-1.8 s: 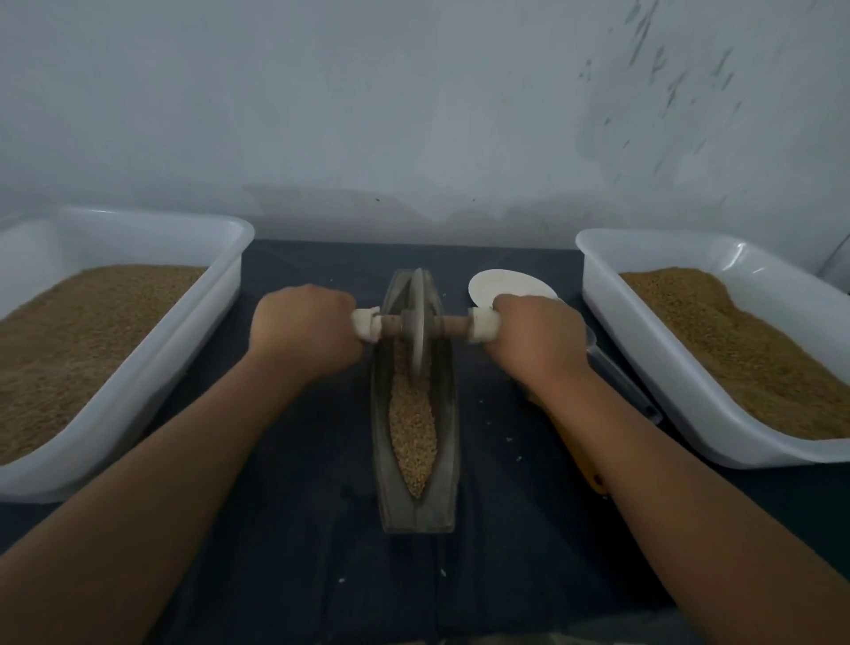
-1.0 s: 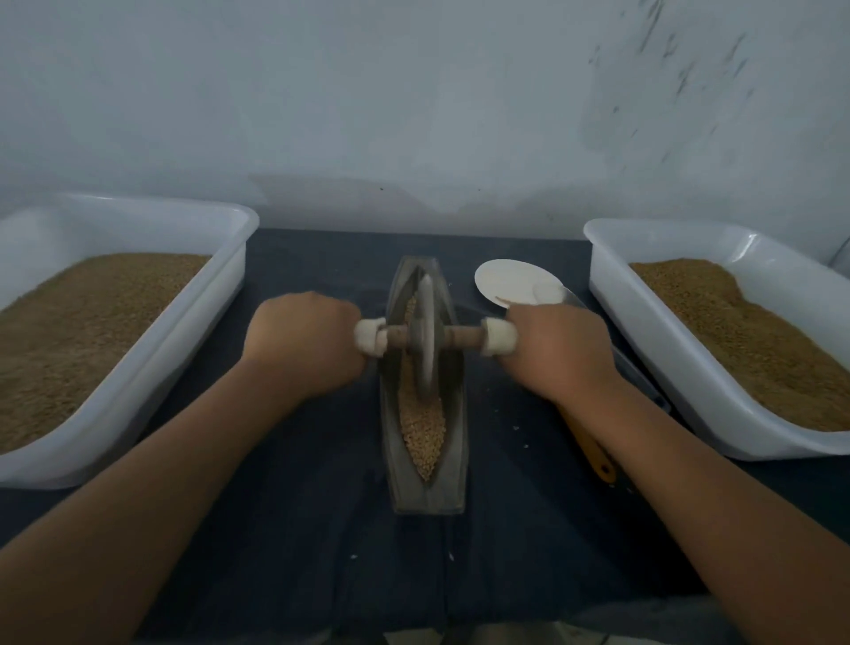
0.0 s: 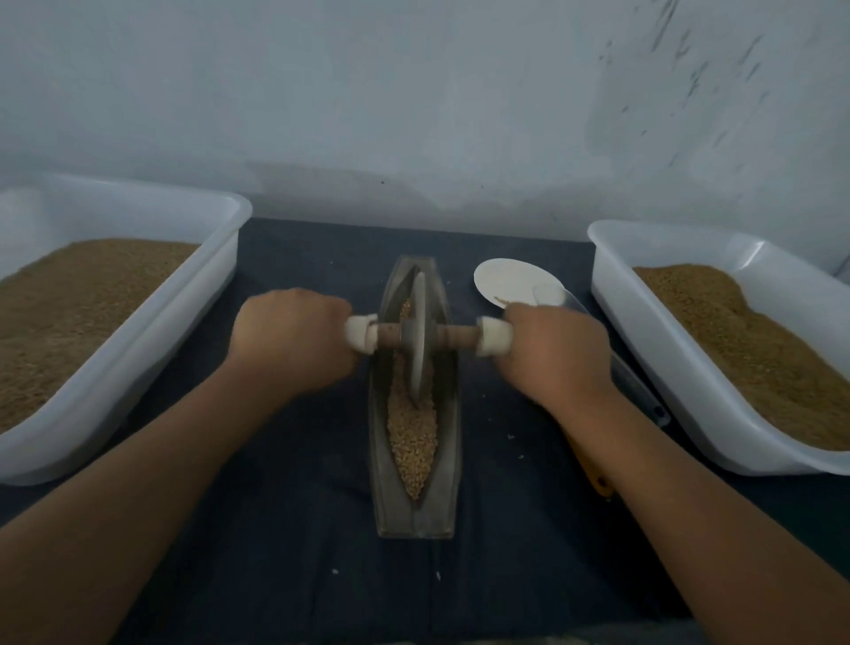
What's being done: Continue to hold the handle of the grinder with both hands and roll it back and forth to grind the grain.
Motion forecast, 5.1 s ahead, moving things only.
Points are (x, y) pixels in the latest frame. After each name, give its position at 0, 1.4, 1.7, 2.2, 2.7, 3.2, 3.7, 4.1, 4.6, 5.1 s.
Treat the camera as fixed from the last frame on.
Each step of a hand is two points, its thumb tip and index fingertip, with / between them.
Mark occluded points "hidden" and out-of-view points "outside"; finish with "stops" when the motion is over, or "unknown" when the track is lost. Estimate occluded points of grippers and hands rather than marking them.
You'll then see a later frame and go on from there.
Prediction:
metal grinding wheel with wrapped wooden handles: (418, 336) (418, 323) (418, 362) (419, 326) (414, 310) (418, 325) (416, 370) (420, 330) (421, 304) (421, 323)
left hand: (350, 343)/(325, 342) (357, 327)/(331, 331) (345, 369)/(314, 370) (353, 328)/(331, 332) (353, 317)/(334, 323) (356, 326)/(326, 333) (336, 378)/(306, 382) (349, 336)/(325, 337) (359, 306)/(336, 313) (353, 333)/(331, 328)
right hand: (495, 342)/(519, 345) (494, 328)/(512, 328) (500, 373)/(528, 372) (496, 331)/(513, 335) (501, 317)/(516, 319) (483, 334)/(513, 340) (499, 382)/(526, 381) (497, 340)/(518, 345) (503, 317)/(512, 314) (491, 335)/(510, 338)

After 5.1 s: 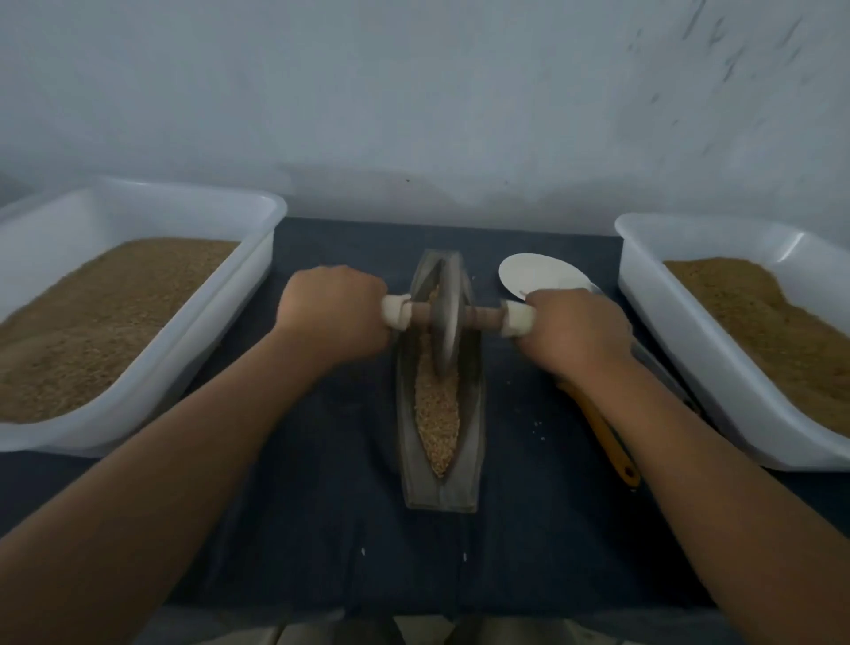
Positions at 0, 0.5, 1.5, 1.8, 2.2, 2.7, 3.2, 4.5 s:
metal grinding wheel with wrapped wooden handles: (448, 315) (447, 350) (443, 318) (445, 347) (450, 350) (445, 317) (438, 299) (442, 320)
left hand: (382, 325)/(362, 320) (375, 350)/(348, 350) (381, 325)/(359, 331) (372, 357)/(346, 357) (369, 349)/(347, 346) (383, 319)/(358, 325) (377, 309)/(361, 315) (377, 322)/(352, 329)
right hand: (516, 327)/(535, 331) (524, 370)/(547, 373) (531, 330)/(543, 324) (518, 356)/(546, 357) (518, 367)/(550, 373) (518, 326)/(540, 327) (529, 312)/(538, 308) (526, 331)/(542, 331)

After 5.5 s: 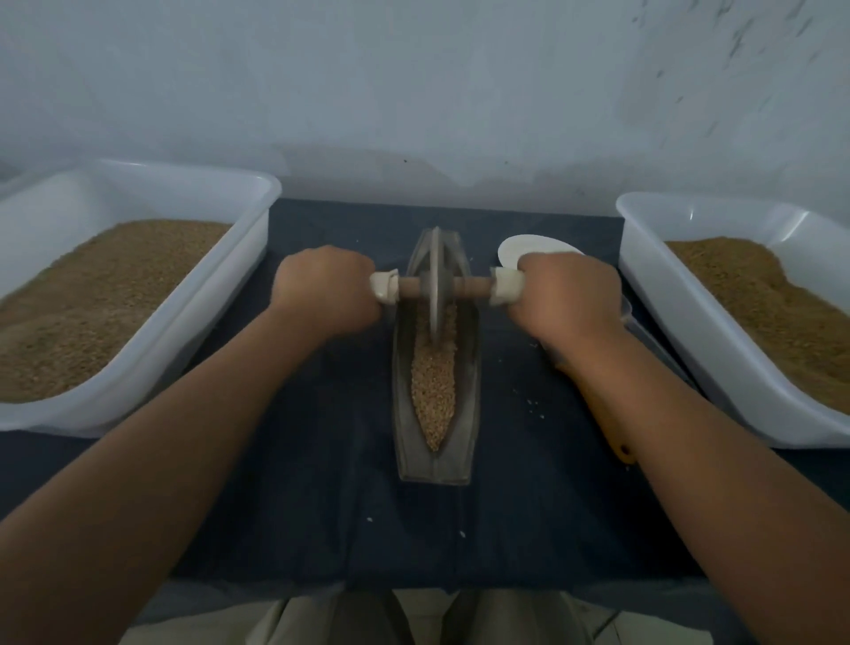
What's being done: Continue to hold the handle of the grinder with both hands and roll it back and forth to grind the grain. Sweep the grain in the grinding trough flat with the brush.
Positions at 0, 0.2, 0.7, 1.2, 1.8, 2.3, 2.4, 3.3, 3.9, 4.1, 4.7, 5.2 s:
metal grinding wheel with wrapped wooden handles: (436, 286) (433, 309) (433, 274) (437, 287) (441, 286) (442, 307) (438, 278) (428, 326) (425, 316) (425, 323) (417, 319) (419, 320)
orange-handled brush: (587, 395) (587, 395) (587, 395) (587, 395) (587, 395) (587, 395) (587, 395) (579, 380) (615, 313) (591, 266) (481, 263) (467, 247)
left hand: (377, 294)/(353, 300) (369, 315)/(346, 324) (388, 277)/(357, 291) (377, 291)/(352, 297) (377, 289)/(352, 297) (371, 313)/(347, 311) (376, 286)/(357, 289) (367, 337)/(339, 350) (375, 332)/(345, 356) (381, 339)/(346, 359) (376, 336)/(347, 350) (374, 339)/(350, 352)
right hand: (526, 296)/(542, 295) (528, 310)/(545, 308) (517, 283)/(528, 282) (519, 298)/(536, 298) (518, 294)/(536, 301) (516, 326)/(540, 327) (520, 291)/(535, 294) (573, 424)/(577, 394) (577, 384)/(595, 367) (597, 275)/(591, 269) (485, 267)/(496, 272) (471, 247)/(484, 256)

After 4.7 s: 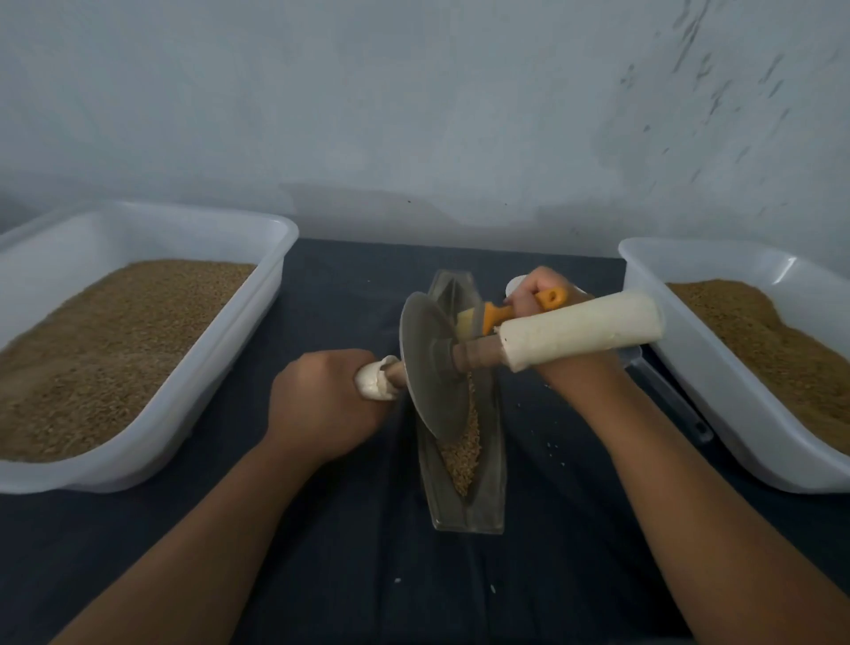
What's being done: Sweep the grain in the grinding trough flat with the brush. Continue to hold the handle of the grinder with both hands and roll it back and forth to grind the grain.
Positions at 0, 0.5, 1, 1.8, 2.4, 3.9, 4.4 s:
metal grinding wheel with wrapped wooden handles: (437, 364) (439, 365) (422, 324) (422, 322) (416, 316) (456, 366) (459, 356)
orange-handled brush: (505, 313) (493, 298) (580, 350) (512, 372) (522, 367) (657, 487) (657, 487)
left hand: (397, 382)/(367, 395) (395, 385)/(370, 397) (389, 363)/(378, 371) (383, 360)/(366, 380) (383, 356)/(364, 377) (384, 373)/(364, 371) (385, 363)/(366, 369)
right hand: (503, 313)/(513, 317) (490, 293)/(503, 303) (626, 261)/(595, 320) (512, 297)/(513, 343) (533, 302)/(526, 342) (522, 383)/(525, 343) (524, 360)/(553, 368)

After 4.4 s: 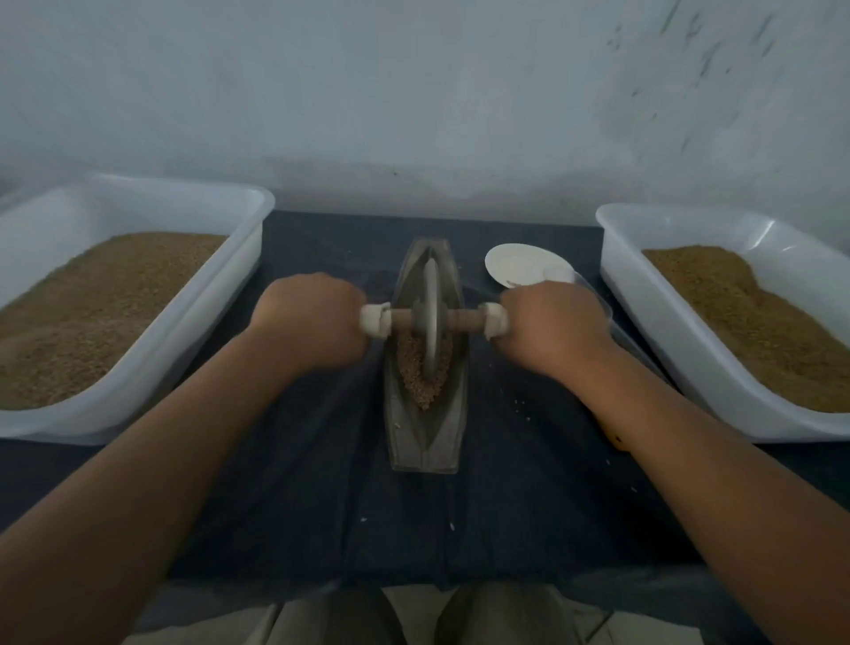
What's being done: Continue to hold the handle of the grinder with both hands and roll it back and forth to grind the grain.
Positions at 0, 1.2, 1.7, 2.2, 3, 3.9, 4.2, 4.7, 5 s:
metal grinding wheel with wrapped wooden handles: (430, 319) (428, 318) (427, 291) (435, 291) (432, 322) (433, 320) (439, 311) (424, 290) (427, 349)
left hand: (360, 327)/(340, 332) (365, 327)/(341, 331) (370, 303)/(350, 310) (375, 298)/(352, 297) (372, 322)/(343, 328) (367, 323)/(341, 326) (370, 310)/(347, 313) (365, 300)/(347, 305) (356, 358)/(322, 362)
right hand: (495, 322)/(522, 329) (495, 316)/(525, 328) (495, 281)/(513, 289) (490, 279)/(518, 296) (494, 314)/(528, 332) (499, 311)/(531, 327) (495, 305)/(526, 324) (490, 270)/(517, 283) (510, 350)/(536, 354)

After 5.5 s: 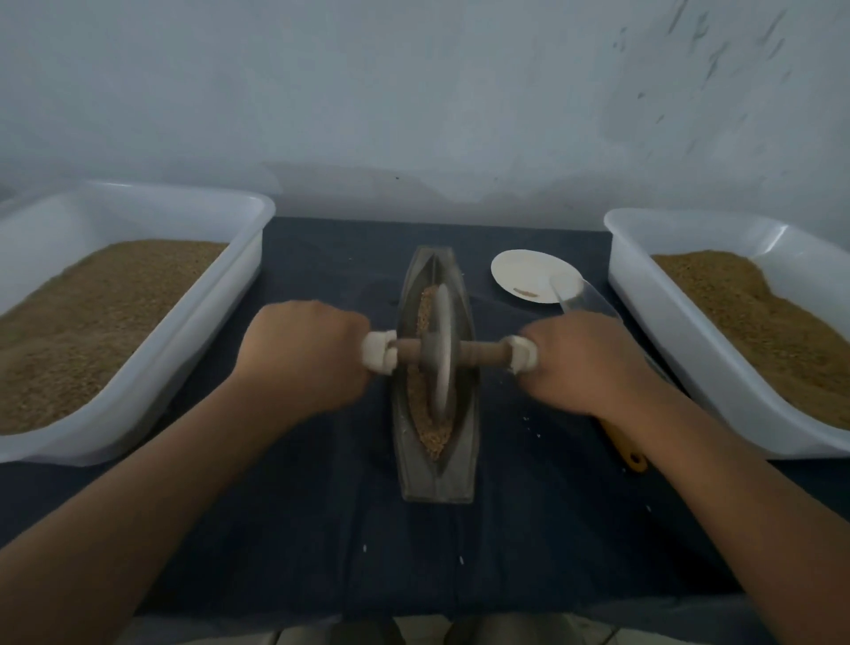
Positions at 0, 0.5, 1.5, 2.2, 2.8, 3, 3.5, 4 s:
metal grinding wheel with wrapped wooden handles: (442, 352) (439, 317) (433, 299) (430, 292) (437, 294) (441, 341) (440, 303) (436, 304)
left hand: (360, 361)/(334, 359) (379, 320)/(347, 326) (381, 300)/(351, 306) (382, 291)/(352, 299) (386, 294)/(355, 299) (366, 342)/(341, 340) (378, 309)/(353, 307) (372, 311)/(348, 310)
right hand: (520, 357)/(539, 365) (499, 310)/(530, 324) (501, 288)/(531, 308) (497, 281)/(525, 294) (508, 291)/(526, 301) (517, 355)/(537, 363) (499, 293)/(530, 311) (505, 300)/(530, 309)

